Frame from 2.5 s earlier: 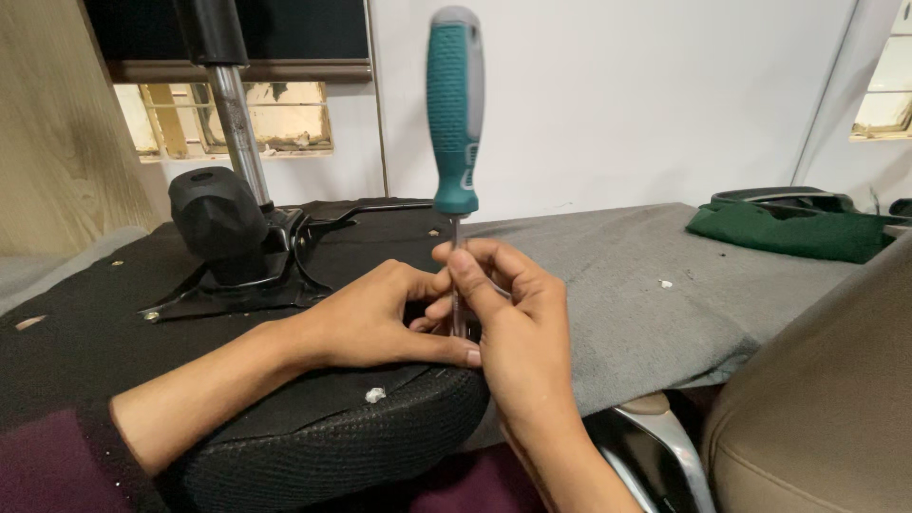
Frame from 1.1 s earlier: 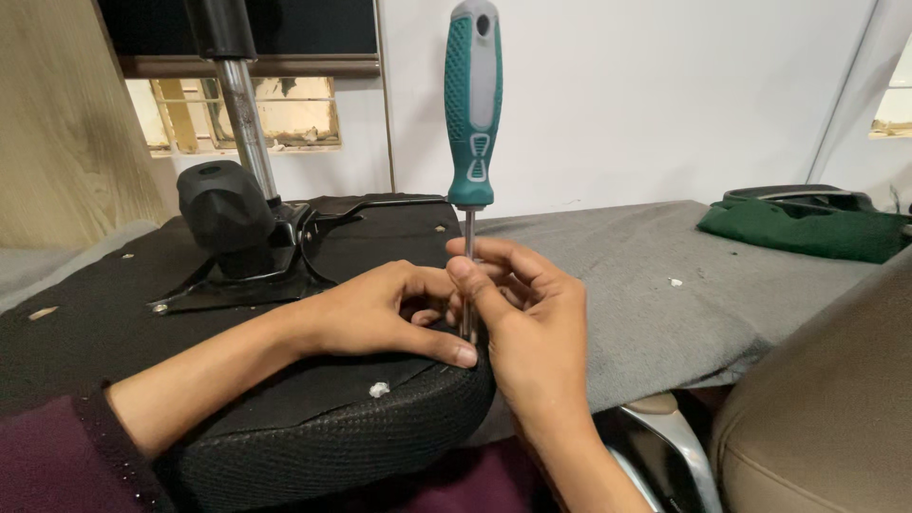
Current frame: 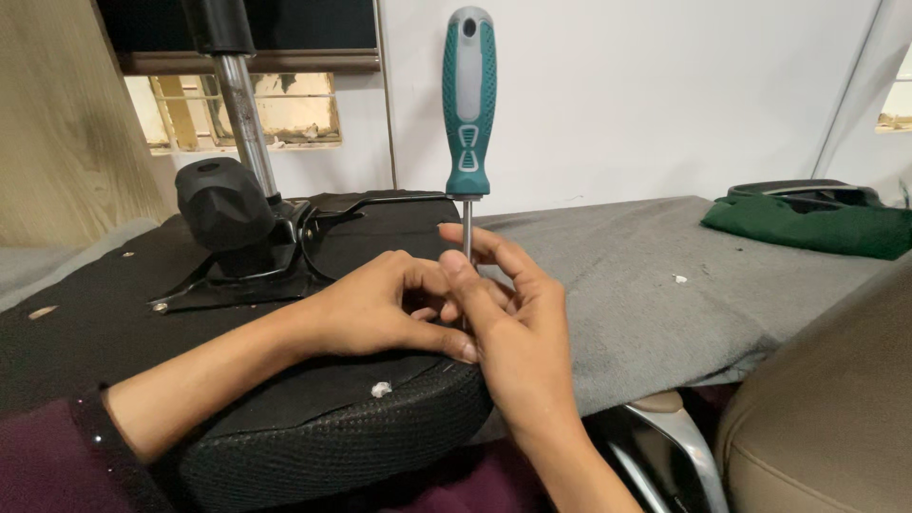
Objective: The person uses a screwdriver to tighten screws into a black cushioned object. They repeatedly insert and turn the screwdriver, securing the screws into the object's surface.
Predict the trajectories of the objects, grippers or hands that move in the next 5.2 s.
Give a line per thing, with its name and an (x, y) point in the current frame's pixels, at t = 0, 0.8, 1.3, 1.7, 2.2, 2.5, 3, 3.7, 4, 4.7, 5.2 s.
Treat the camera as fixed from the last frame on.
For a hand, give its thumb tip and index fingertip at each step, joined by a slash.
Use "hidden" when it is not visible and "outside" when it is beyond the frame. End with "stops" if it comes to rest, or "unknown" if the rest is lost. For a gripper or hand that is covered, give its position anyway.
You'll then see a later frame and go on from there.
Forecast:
teal and grey screwdriver: (467, 174) (482, 179) (472, 178) (494, 182) (479, 177) (467, 176) (464, 174) (488, 179) (499, 178) (482, 172) (491, 173)
left hand: (466, 358)/(428, 338) (459, 367)/(461, 347) (468, 357)/(468, 342) (465, 359)/(474, 350) (466, 354)/(443, 348) (469, 357)/(419, 327) (469, 357)/(435, 340) (467, 352)/(435, 331) (470, 361)/(476, 347) (465, 360)/(473, 353) (470, 358)/(457, 344)
right hand: (448, 258)/(441, 229) (456, 277)/(453, 250) (460, 270)/(453, 250) (474, 264)/(476, 232) (460, 271)/(454, 253) (463, 268)/(458, 244) (455, 271)/(452, 246) (485, 259)/(457, 237) (474, 271)/(463, 242) (470, 270)/(477, 224) (467, 268)/(464, 231)

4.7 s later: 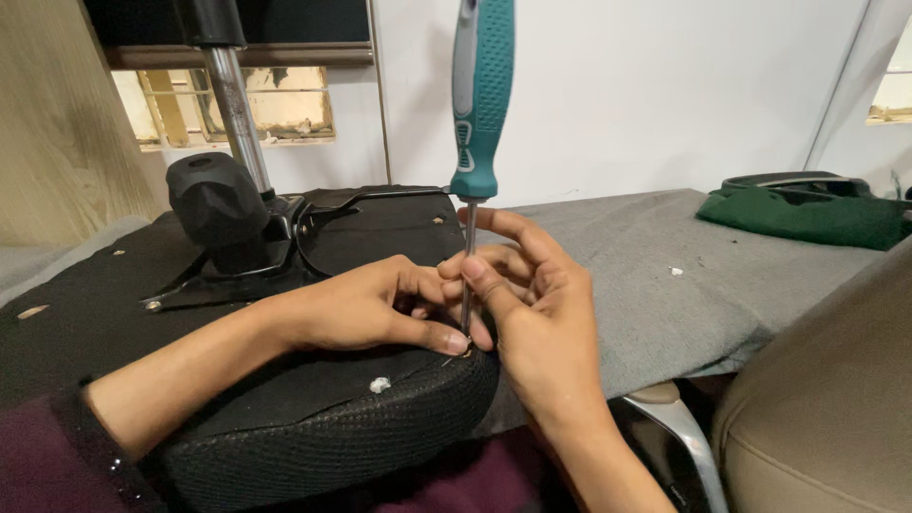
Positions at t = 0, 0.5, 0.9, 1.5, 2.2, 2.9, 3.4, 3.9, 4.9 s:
teal and grey screwdriver: (476, 162) (485, 164) (476, 164) (484, 163) (470, 163) (425, 160) (453, 163) (519, 158) (452, 155)
left hand: (461, 353)/(469, 346) (466, 351)/(453, 338) (470, 350)/(424, 323) (469, 351)/(464, 339) (474, 350)/(437, 318) (455, 354)/(436, 344) (464, 350)/(425, 325) (472, 348)/(455, 341) (469, 326)/(481, 326)
right hand: (466, 262)/(472, 216) (462, 260)/(458, 223) (467, 255)/(449, 216) (468, 256)/(476, 208) (461, 259)/(459, 219) (441, 263)/(443, 241) (469, 249)/(440, 239) (450, 140)/(504, 114) (418, 60)/(443, 82)

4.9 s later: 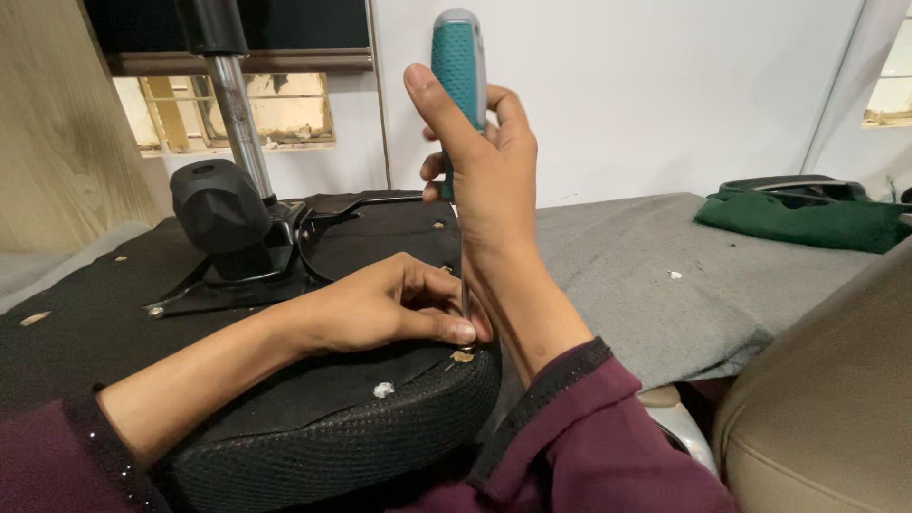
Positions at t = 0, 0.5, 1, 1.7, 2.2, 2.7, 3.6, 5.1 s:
teal and grey screwdriver: (452, 168) (468, 202) (466, 198) (459, 187) (462, 187) (454, 185) (449, 183) (428, 188)
left hand: (468, 336)/(480, 336) (466, 348)/(489, 332) (468, 347)/(497, 333) (469, 359)/(492, 343) (471, 359)/(501, 336) (474, 359)/(486, 313) (476, 364)/(491, 325) (467, 362)/(495, 330)
right hand: (418, 77)/(443, 97) (491, 65)/(464, 62) (476, 66)/(455, 62) (487, 31)/(438, 24) (487, 39)/(444, 22) (474, 29)/(427, 23) (455, 2)/(423, 24) (439, 22)/(383, 12)

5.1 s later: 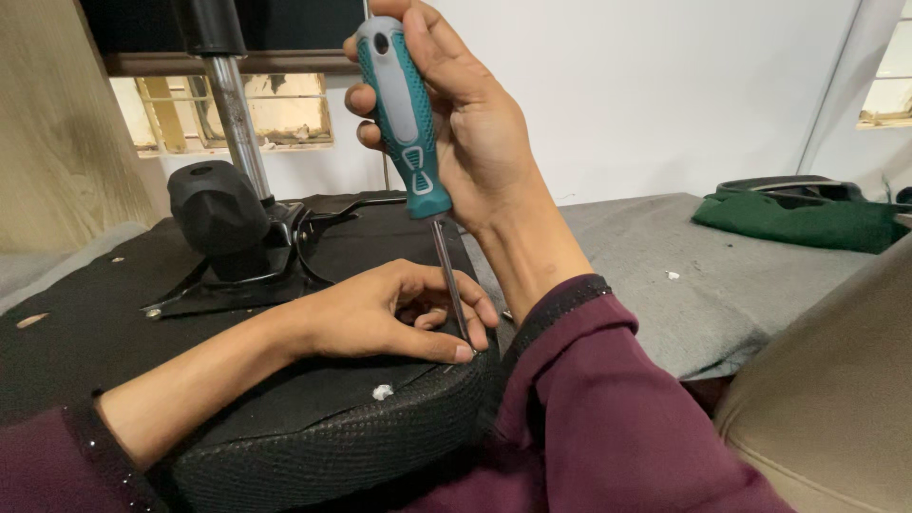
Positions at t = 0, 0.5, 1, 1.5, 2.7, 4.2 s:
teal and grey screwdriver: (420, 185) (415, 187) (433, 193) (447, 180) (447, 180) (449, 188)
left hand: (462, 361)/(491, 328) (465, 358)/(489, 329) (465, 357)/(486, 334) (466, 358)/(486, 337) (468, 290)/(463, 289) (461, 278)/(472, 278)
right hand: (428, 16)/(371, 6) (410, 39)/(361, 20) (405, 64)/(415, 26) (477, 21)/(406, 12) (462, 34)/(420, 41) (444, 28)/(419, 6)

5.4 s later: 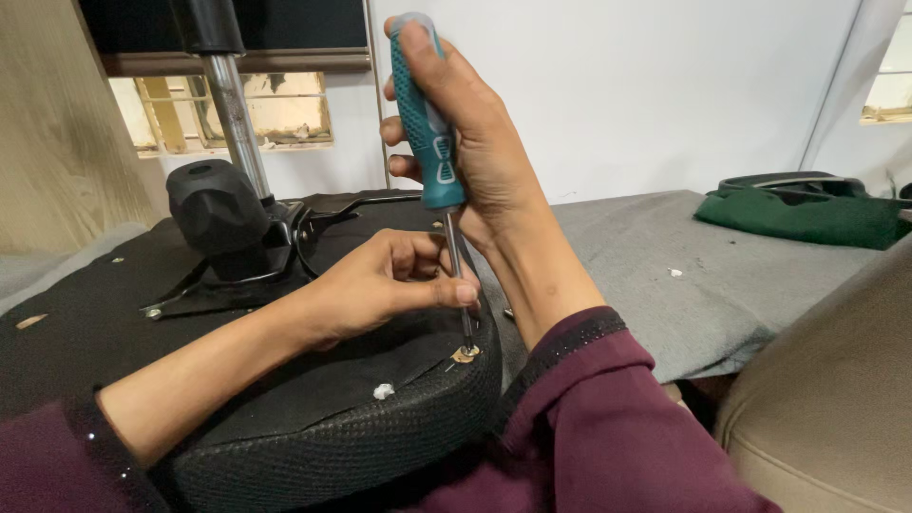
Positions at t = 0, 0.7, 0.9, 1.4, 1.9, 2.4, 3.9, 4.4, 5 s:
teal and grey screwdriver: (442, 182) (452, 184) (450, 182) (439, 176) (447, 177) (440, 183) (430, 172) (422, 174) (445, 171)
left hand: (467, 291)/(469, 293) (474, 296)/(459, 304) (472, 295)/(462, 301) (469, 304)/(463, 306) (463, 309)/(462, 305) (465, 345)/(476, 324) (466, 325)/(474, 312) (461, 328)/(470, 325) (466, 329)/(452, 325)
right hand: (424, 40)/(391, 48) (439, 98)/(419, 115) (441, 125)/(412, 126) (468, 138)/(415, 158) (478, 150)/(423, 159) (477, 167)/(434, 162) (425, 223)/(436, 225) (434, 229)/(432, 237) (433, 241)/(437, 218)

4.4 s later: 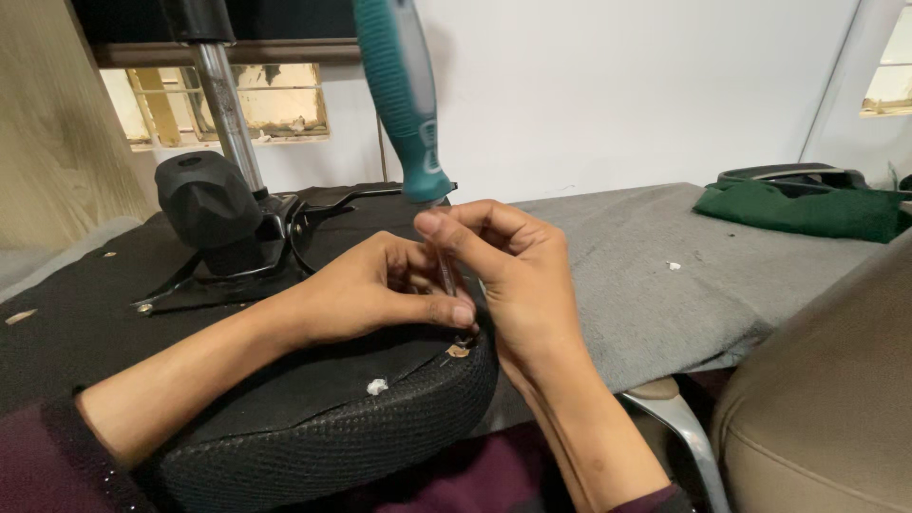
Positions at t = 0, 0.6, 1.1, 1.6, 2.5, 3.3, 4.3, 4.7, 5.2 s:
teal and grey screwdriver: (420, 160) (444, 156) (431, 161) (494, 136) (533, 219) (584, 245) (491, 124) (453, 124) (464, 138)
small metal screw: (465, 338) (463, 337) (470, 335) (458, 323) (462, 279) hidden hidden hidden hidden
left hand: (460, 318)/(469, 314) (465, 319)/(451, 315) (458, 345)/(455, 332) (468, 306)/(486, 301) (449, 276)/(469, 237) (398, 216)/(411, 204) (444, 319)/(425, 259) (411, 264)/(430, 250) (431, 228)/(452, 225)
right hand: (433, 217)/(430, 225) (432, 229)/(435, 206) (457, 213)/(424, 208) (480, 188)/(458, 184) (475, 277)/(517, 257) (559, 286)/(579, 283) (477, 149)/(447, 152) (444, 150)/(422, 145) (453, 170)/(435, 165)

